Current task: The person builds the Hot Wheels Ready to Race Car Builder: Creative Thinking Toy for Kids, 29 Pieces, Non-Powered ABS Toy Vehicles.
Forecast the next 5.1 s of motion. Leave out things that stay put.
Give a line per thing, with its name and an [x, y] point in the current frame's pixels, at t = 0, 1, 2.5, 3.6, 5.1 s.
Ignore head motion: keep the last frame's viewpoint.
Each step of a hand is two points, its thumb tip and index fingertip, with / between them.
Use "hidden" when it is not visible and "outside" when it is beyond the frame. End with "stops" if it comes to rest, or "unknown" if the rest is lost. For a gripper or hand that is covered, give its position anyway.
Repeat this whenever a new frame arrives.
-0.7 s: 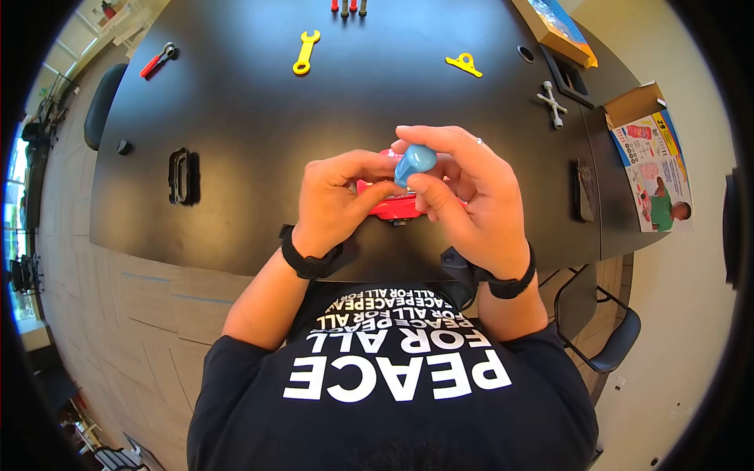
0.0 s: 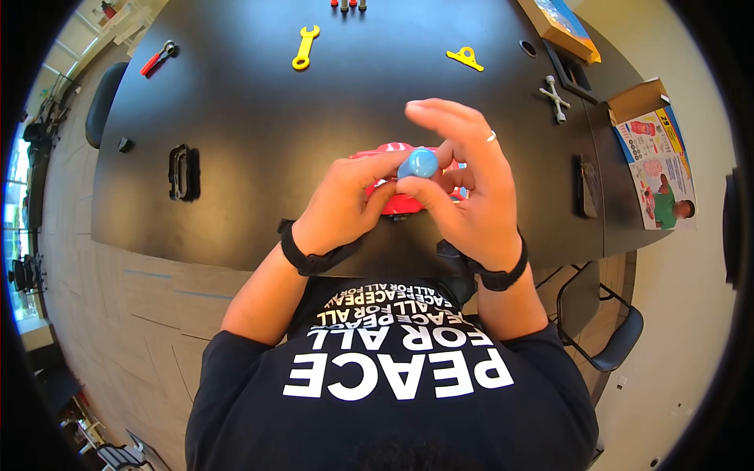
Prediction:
blue toy screwdriver: [416, 168] [424, 177] [420, 146] [415, 152] [399, 163]
red Hot Wheels toy car: [403, 188] [403, 195] [413, 191] stops
left hand: [398, 177]/[412, 161] [400, 182]/[412, 150] [397, 159]/[407, 138] [396, 158]/[411, 143] [388, 173]/[401, 167]
right hand: [408, 159]/[419, 125] [407, 173]/[416, 143] [405, 145]/[400, 121] [394, 153]/[406, 113] [390, 174]/[376, 137]

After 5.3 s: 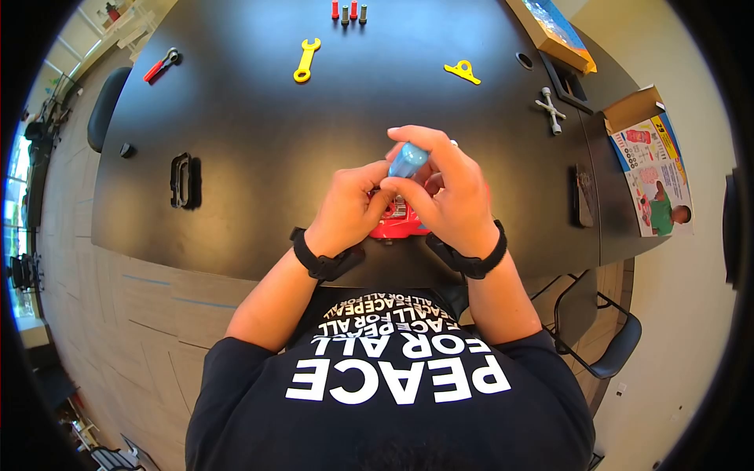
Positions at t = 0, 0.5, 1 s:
blue toy screwdriver: [405, 165] [453, 177] [495, 174]
red Hot Wheels toy car: [410, 207] [405, 209] [392, 165]
left hand: [389, 178]/[402, 176] [408, 224]/[416, 177] [358, 179]/[377, 140]
right hand: [401, 175]/[393, 133] [440, 185]/[466, 142] [493, 177]/[494, 159]

